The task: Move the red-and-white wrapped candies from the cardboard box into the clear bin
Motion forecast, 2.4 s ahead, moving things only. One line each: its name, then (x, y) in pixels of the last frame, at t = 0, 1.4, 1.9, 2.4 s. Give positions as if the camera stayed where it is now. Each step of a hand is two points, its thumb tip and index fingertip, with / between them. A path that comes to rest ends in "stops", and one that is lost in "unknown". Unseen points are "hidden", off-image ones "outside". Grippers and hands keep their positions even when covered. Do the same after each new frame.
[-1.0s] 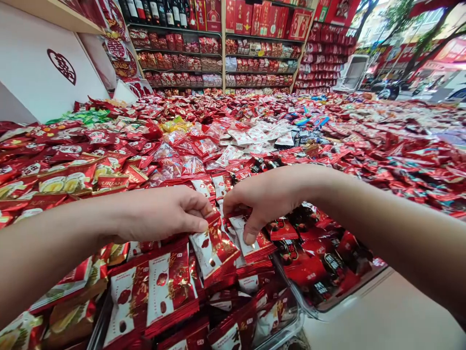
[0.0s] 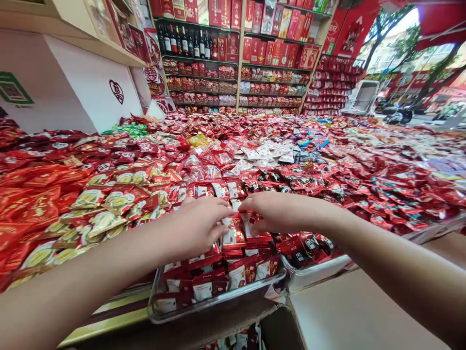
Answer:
red-and-white wrapped candy: (255, 227) (229, 241) stops
right hand: (255, 229)/(244, 220) (234, 241)/(228, 225) outside outside

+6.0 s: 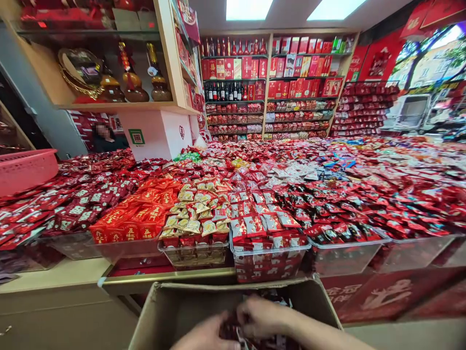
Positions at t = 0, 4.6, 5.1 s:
right hand: (245, 333)/(246, 332) (247, 273)/(242, 274) unknown

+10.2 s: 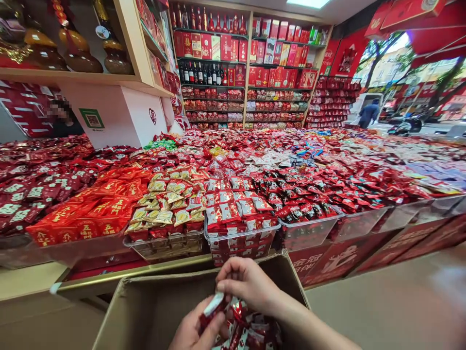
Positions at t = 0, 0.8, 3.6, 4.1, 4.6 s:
red-and-white wrapped candy: (213, 310) (227, 288) hidden hidden hidden
right hand: (218, 289)/(219, 285) (234, 272)/(240, 288) (247, 210)/(244, 213) (238, 334)/(248, 321) (231, 342)/(234, 323)

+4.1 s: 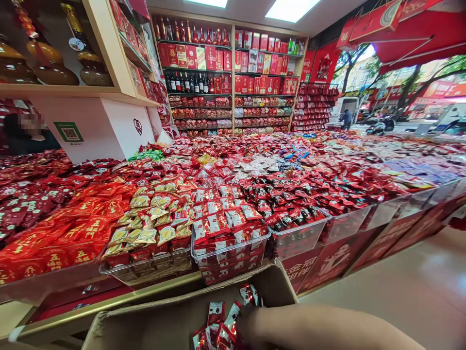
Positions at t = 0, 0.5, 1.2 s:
red-and-white wrapped candy: hidden (216, 337) (215, 304)
right hand: outside/(245, 343) outside (224, 314)/(212, 303)

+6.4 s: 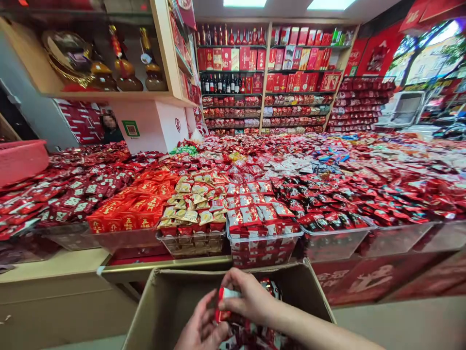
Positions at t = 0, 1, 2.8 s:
red-and-white wrapped candy: (227, 303) (247, 284) (273, 190)
right hand: (223, 310)/(224, 294) (256, 259)/(257, 271) (277, 191)/(276, 193)

